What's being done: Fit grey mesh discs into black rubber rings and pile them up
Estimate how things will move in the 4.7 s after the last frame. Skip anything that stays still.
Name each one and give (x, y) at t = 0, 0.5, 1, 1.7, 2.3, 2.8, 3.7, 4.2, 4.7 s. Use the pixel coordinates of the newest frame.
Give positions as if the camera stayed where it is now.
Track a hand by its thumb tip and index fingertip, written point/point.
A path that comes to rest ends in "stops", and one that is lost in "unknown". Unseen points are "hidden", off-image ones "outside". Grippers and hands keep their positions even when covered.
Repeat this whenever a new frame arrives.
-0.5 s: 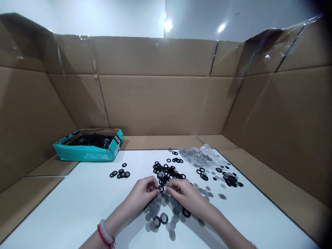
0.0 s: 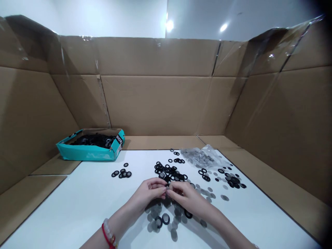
black rubber ring: (167, 187) (165, 187) (165, 188) (166, 186) (165, 186) (165, 186) (164, 186) (165, 190) (175, 197)
left hand: (169, 188)/(167, 185) (167, 188)/(164, 183) (168, 188)/(162, 181) (169, 186)/(164, 183) (169, 187)/(164, 184) (168, 188)/(163, 185) (164, 184)/(162, 185) (168, 189)/(165, 192) (178, 205)/(175, 200)
right hand: (168, 191)/(173, 200) (169, 187)/(164, 188) (167, 184)/(170, 192) (167, 184)/(172, 193) (167, 186)/(172, 195) (168, 187)/(173, 196) (167, 191)/(167, 192) (166, 193)/(170, 197) (176, 201)/(178, 208)

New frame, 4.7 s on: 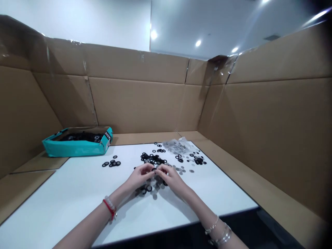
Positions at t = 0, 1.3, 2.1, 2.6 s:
black rubber ring: (155, 170) (148, 163) stops
left hand: (157, 173)/(156, 173) (151, 165)/(149, 165) (150, 160)/(147, 156) (149, 163)/(148, 160)
right hand: (156, 171)/(157, 177) (150, 162)/(152, 168) stops

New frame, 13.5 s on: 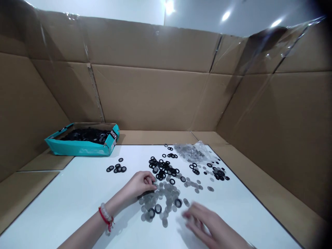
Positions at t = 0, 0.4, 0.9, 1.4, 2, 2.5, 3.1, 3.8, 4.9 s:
black rubber ring: hidden (158, 178) (162, 180) (162, 182) (162, 185) (163, 182) (162, 183) (163, 184) (163, 186)
left hand: (158, 189)/(155, 184) (160, 179)/(159, 177) (164, 181)/(165, 178) (164, 182)/(160, 176) (164, 186)/(161, 180) (164, 181)/(161, 175) (164, 182)/(163, 182) (166, 183)/(165, 182) (167, 184)/(166, 190)
right hand: (187, 221)/(182, 219) (169, 184)/(165, 187) (162, 182)/(160, 178) (162, 183)/(166, 190) (161, 187)/(169, 193) (163, 183)/(166, 189) (164, 186)/(166, 191) (163, 187)/(165, 192) (166, 191)/(160, 183)

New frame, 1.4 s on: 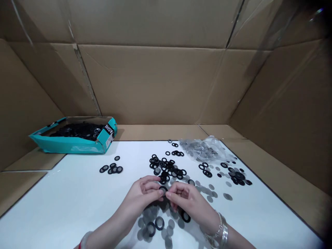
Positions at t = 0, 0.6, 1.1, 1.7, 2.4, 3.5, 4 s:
black rubber ring: (163, 190) (163, 194) (164, 189) (164, 191) (165, 193) (165, 197) (146, 165)
grey mesh disc: (164, 192) (163, 196) (164, 190) (164, 191) (165, 193) (165, 197) (146, 165)
left hand: (166, 190)/(161, 180) (166, 196)/(162, 185) (166, 190)/(163, 179) (166, 190)/(165, 190) (168, 192)/(168, 190) (170, 194)/(169, 202) (148, 167)/(145, 164)
right hand: (163, 193)/(169, 201) (162, 199)/(173, 205) (165, 193)/(169, 199) (166, 196)/(168, 201) (165, 197)/(167, 204) (168, 203)/(161, 192) (167, 205)/(168, 190)

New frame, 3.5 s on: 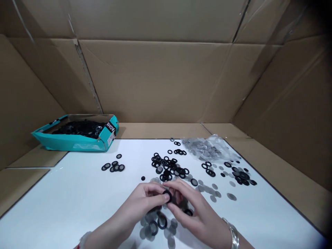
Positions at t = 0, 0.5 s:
black rubber ring: (167, 196) (148, 164)
grey mesh disc: (167, 196) (148, 164)
left hand: (173, 194)/(172, 202) (150, 166)/(146, 163)
right hand: (170, 203)/(163, 191) (169, 205)/(171, 190)

